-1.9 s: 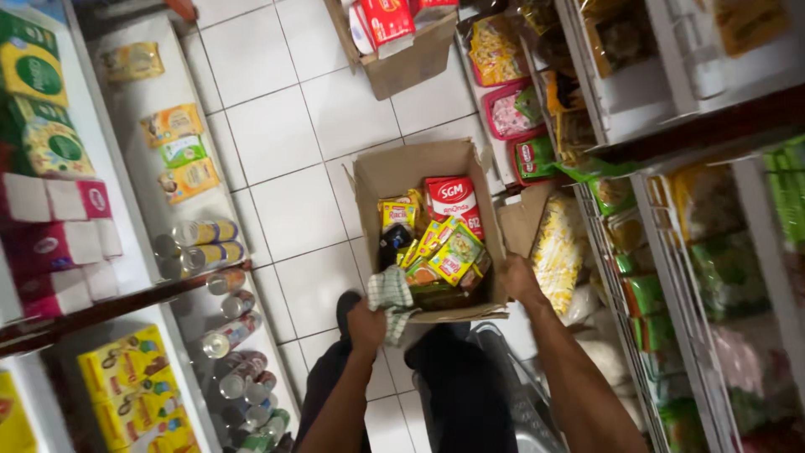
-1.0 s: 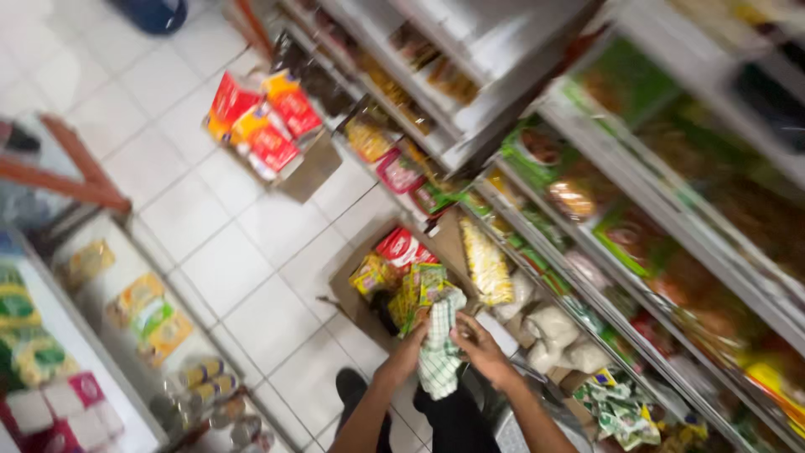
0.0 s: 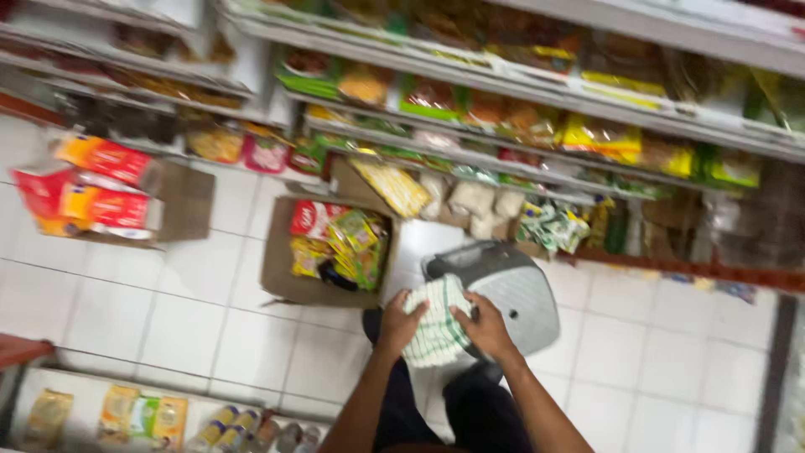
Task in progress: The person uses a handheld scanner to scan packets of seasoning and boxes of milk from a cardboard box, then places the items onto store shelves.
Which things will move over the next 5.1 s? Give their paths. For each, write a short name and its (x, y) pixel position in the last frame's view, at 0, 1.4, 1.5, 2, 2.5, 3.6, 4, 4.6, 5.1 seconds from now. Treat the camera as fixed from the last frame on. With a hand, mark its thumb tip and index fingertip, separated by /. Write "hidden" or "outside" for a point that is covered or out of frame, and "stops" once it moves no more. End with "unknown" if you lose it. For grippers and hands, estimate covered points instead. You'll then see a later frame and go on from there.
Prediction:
open cardboard box of seasoning packets and milk: (330, 252) (330, 252) (330, 252) (330, 252) (330, 252) (346, 240) (335, 253) stops
green and white checkered cloth: (435, 322) (480, 310) (473, 318) (451, 323) (445, 328) (396, 253) (384, 261) stops
black handheld barcode scanner: (335, 274) (335, 274) (335, 274) (335, 274) (335, 274) (335, 274) (335, 274) (335, 274) (372, 237)
left hand: (428, 302)/(420, 296) (472, 295)/(460, 289) (467, 302)/(456, 292) (442, 311)/(435, 304) (432, 307)/(425, 300) (402, 274)/(394, 277) (370, 275)/(363, 275) (353, 265)/(338, 262) (337, 255)/(345, 259)
right hand: (453, 307)/(462, 294) (479, 284)/(475, 273) (466, 292)/(460, 282) (444, 298)/(442, 288) (439, 303)/(428, 289) (406, 262)/(392, 257) (357, 265)/(353, 259) (343, 279)/(337, 270) (376, 250)/(365, 237)

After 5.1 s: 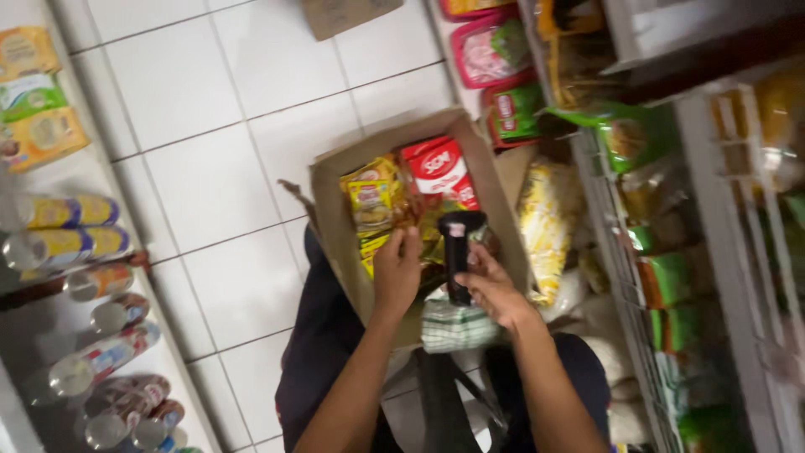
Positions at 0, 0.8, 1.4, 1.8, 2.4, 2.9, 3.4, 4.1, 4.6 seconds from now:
black handheld barcode scanner: (459, 249) (538, 302) (582, 409) outside outside outside outside outside outside
yellow-green Racik vegetable soup packet: (470, 228) (452, 223) outside outside outside outside (611, 437) outside outside
left hand: (417, 232)/(417, 246) (453, 265)/(452, 253) outside outside outside outside (585, 429)/(609, 427) outside outside
right hand: (457, 276)/(457, 244) (527, 334)/(516, 298) outside/(555, 409) outside outside/(678, 449) outside outside outside outside

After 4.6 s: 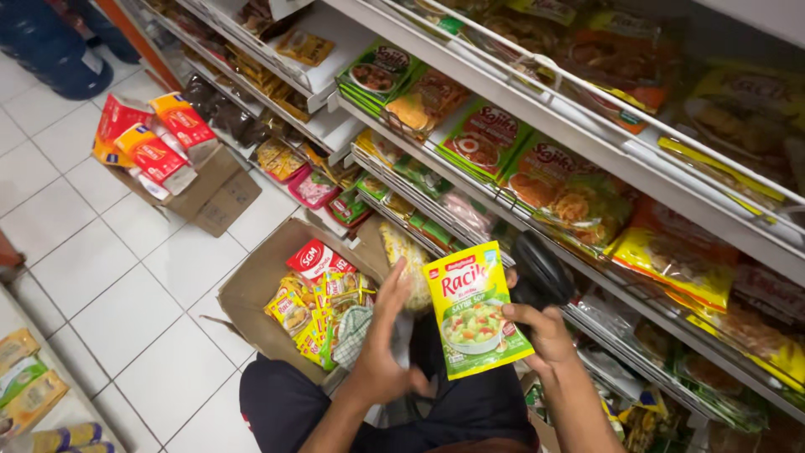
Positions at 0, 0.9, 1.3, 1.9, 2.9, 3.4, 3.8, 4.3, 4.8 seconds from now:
black handheld barcode scanner: (541, 271) (570, 292) (585, 308) (713, 388) outside outside outside (497, 264) (357, 294)
yellow-green Racik vegetable soup packet: (475, 311) (479, 291) (499, 305) (610, 290) outside outside outside hidden hidden
left hand: (437, 373)/(417, 285) (456, 271)/(455, 274) (475, 299)/(476, 279) (580, 292)/(566, 270) outside outside outside (404, 273)/(408, 265) (322, 320)/(324, 337)
right hand: (506, 312)/(506, 287) (517, 298)/(537, 276) (536, 306)/(552, 290) (637, 357)/(658, 354) outside outside outside (462, 270)/(460, 242) (345, 309)/(344, 301)

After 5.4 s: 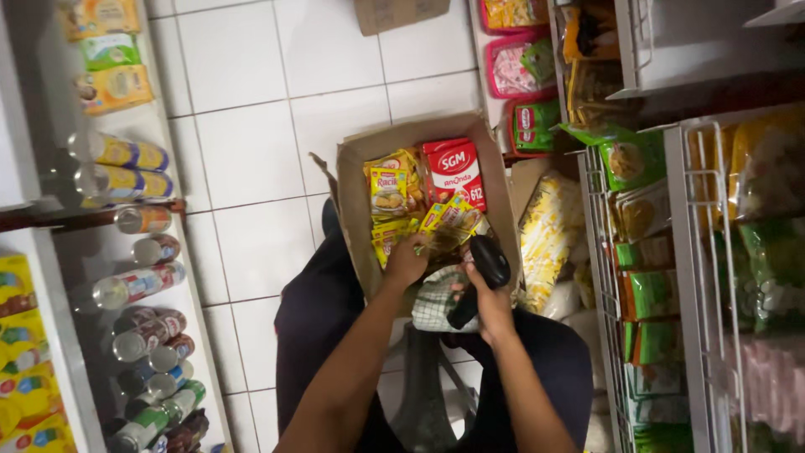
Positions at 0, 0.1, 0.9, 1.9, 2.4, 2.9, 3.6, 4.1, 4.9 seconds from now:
green and white checkered cloth: (438, 302) (438, 302) (438, 302) (438, 302) (438, 302) (438, 302) (438, 302) (455, 293) (552, 391)
black handheld barcode scanner: (484, 269) (481, 266) (497, 264) (525, 404) (647, 436) (665, 445) (541, 429) (479, 304) (523, 447)
yellow Racik fried tempeh packet: (447, 220) (445, 215) (446, 210) (552, 294) (581, 332) (569, 332) (511, 292) (422, 292) (516, 286)
left hand: (425, 249)/(425, 240) (434, 242)/(437, 233) (439, 218)/(440, 198) (497, 346)/(513, 316) (532, 374)/(549, 336) (541, 384)/(543, 351) (491, 340)/(495, 314) (408, 321)/(417, 308) (469, 346)/(475, 315)
right hand: (468, 267)/(467, 261) (466, 263)/(462, 259) (481, 259)/(476, 256) (525, 386)/(548, 371) (585, 417)/(614, 404) (595, 430)/(611, 417) (506, 444)/(503, 422) (467, 302)/(465, 296) outside/(533, 427)

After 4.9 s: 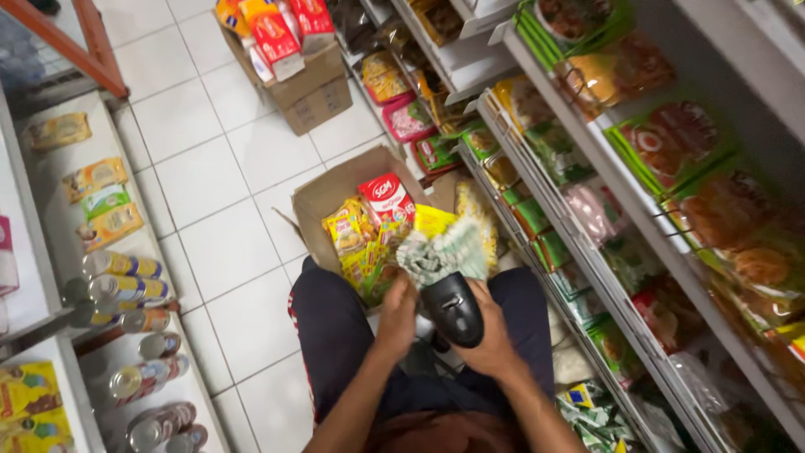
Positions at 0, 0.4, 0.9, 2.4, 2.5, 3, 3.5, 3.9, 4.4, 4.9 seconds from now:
green and white checkered cloth: (445, 254) (474, 253) (493, 247) (468, 302) (461, 316) (444, 329) (440, 331) (457, 312) (485, 330) (623, 276)
black handheld barcode scanner: (453, 310) (465, 311) (503, 296) (507, 274) (501, 275) (527, 273) (526, 272) (524, 284) (599, 326) (767, 422)
yellow Racik fried tempeh packet: (430, 229) (434, 220) (452, 267) (389, 246) (412, 249) (434, 247) (461, 254) (473, 252) (531, 272) (745, 331)
left hand: (413, 278)/(417, 264) (428, 285)/(428, 260) (451, 305)/(451, 273) (385, 265)/(416, 248) (405, 267)/(432, 249) (431, 269)/(444, 259) (449, 286)/(446, 272) (455, 291)/(445, 265) (498, 296)/(492, 280) (609, 337)/(608, 320)
right hand: (444, 322)/(453, 292) (455, 322)/(462, 293) (464, 301)/(479, 287) (478, 290)/(485, 281) (471, 291)/(479, 275) (492, 287)/(501, 256) (488, 293)/(511, 252) (489, 294)/(496, 281) (549, 324)/(563, 302) (688, 384)/(724, 371)

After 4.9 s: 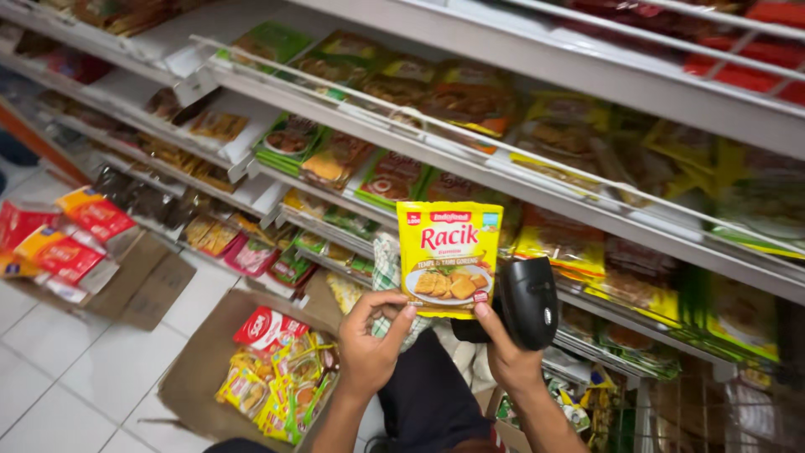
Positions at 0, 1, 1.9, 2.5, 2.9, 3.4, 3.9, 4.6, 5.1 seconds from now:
green and white checkered cloth: (390, 267) (524, 237) (475, 243) (377, 269) (307, 370) (337, 385) (338, 383) (330, 367) (318, 349)
black handheld barcode scanner: (526, 303) (665, 247) (619, 232) (434, 258) (332, 343) (352, 348) (351, 347) (349, 333) (347, 316)
yellow Racik fried tempeh packet: (449, 258) (599, 152) (599, 152) hidden hidden hidden hidden hidden hidden
left hand: (412, 311)/(404, 300) (536, 186)/(536, 167) (552, 197)/(541, 153) (349, 262)/(354, 252) (269, 358)/(283, 350) (298, 386)/(302, 385) (316, 374)/(314, 368) (294, 361)/(286, 357) (264, 345)/(266, 340)
right hand: (479, 310)/(493, 288) (605, 243)/(631, 210) (568, 236)/(600, 211) (405, 280)/(413, 262) (320, 371)/(325, 353) (342, 372)/(346, 365) (340, 369)/(346, 363) (336, 354)/(342, 343) (333, 341)/(341, 331)

